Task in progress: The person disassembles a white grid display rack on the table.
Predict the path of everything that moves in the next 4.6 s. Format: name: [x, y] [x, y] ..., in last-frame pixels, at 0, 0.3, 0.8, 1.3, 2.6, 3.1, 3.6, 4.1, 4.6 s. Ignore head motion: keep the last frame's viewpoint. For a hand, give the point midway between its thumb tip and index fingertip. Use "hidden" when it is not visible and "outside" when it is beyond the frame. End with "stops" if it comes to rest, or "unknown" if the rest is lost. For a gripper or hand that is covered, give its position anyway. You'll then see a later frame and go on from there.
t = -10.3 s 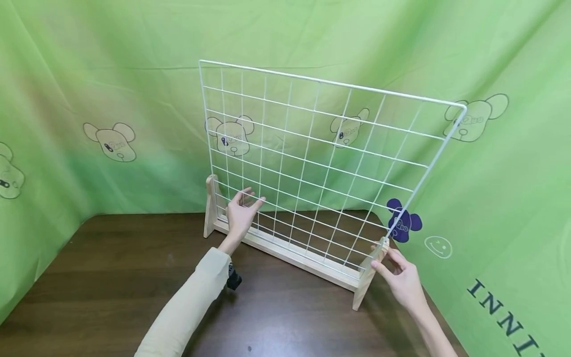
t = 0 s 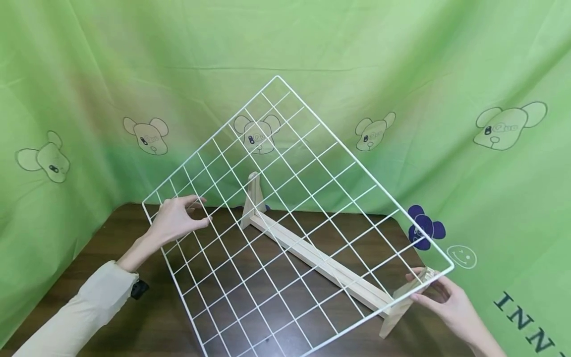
white wire grid panel: [271, 236] [268, 233] [255, 245] [252, 250] [231, 266] [221, 276] [224, 280] [222, 288] [225, 292]
wooden rack base: [312, 257] [312, 258] [317, 261] [320, 266] [333, 275] [335, 278] [351, 283] stops
left hand: [223, 211] [219, 208] [211, 210] [210, 212] [203, 223] [191, 231] [199, 238] [202, 250] [207, 251]
right hand: [427, 284] [428, 283] [432, 297] [435, 311] [442, 339] [443, 345] outside outside outside

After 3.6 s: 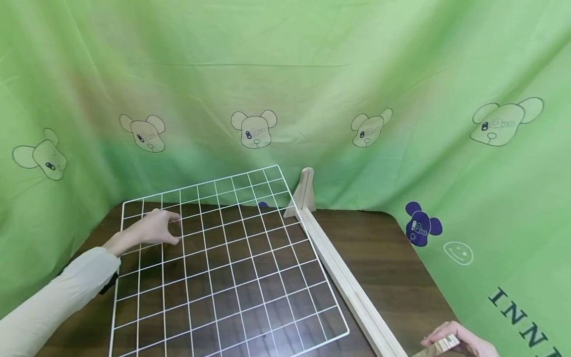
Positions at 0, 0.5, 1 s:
white wire grid panel: [219, 273] [218, 281] [220, 285]
left hand: [196, 232] [198, 243] [204, 244]

